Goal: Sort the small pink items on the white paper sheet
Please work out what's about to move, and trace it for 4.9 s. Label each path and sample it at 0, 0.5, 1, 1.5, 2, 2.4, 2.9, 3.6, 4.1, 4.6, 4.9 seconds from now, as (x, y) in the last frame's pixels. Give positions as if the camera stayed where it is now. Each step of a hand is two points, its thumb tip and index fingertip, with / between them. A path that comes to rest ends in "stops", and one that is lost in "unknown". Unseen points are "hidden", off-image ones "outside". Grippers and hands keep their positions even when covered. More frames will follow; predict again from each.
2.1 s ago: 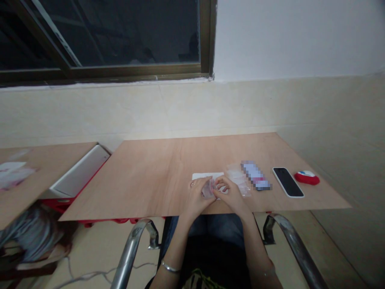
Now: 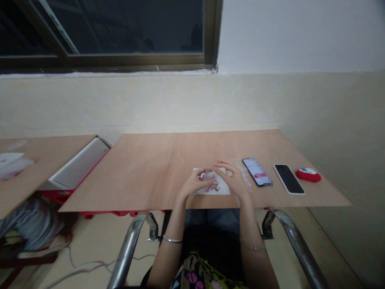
right hand: (219, 169)/(216, 166) (223, 191)/(220, 187) (220, 189)/(219, 189) (216, 174)/(214, 171) (219, 185)/(217, 184) (217, 188)/(216, 186) (220, 172)/(218, 172) (216, 184)/(216, 184) (216, 187)/(215, 187) (217, 185)/(214, 185) (217, 181)/(215, 180)

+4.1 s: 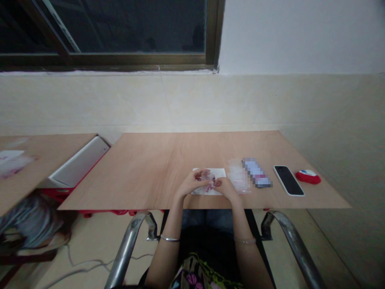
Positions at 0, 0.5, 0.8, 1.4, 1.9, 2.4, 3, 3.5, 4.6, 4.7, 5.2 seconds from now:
right hand: (215, 187)/(214, 187) (216, 185)/(213, 185) (217, 182)/(215, 181) (216, 172)/(213, 171) (214, 189)/(213, 187) (215, 181)/(215, 182) (215, 175)/(213, 175) (215, 186)/(213, 186) (213, 176)/(209, 179) (218, 173)/(214, 176) (219, 189)/(217, 187)

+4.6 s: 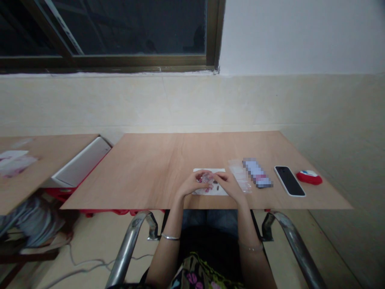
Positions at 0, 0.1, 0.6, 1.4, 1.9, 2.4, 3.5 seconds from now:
left hand: (211, 187)/(212, 174) (211, 187)/(212, 174) (212, 184)/(212, 173) (209, 177)/(210, 172) (210, 180)/(210, 171) (209, 180)/(211, 171) (204, 171)/(215, 175)
right hand: (213, 176)/(210, 179) (218, 173)/(214, 176) (219, 189)/(217, 187) (221, 183)/(218, 178) (218, 186)/(217, 183) (218, 188)/(216, 187) (217, 177)/(215, 170)

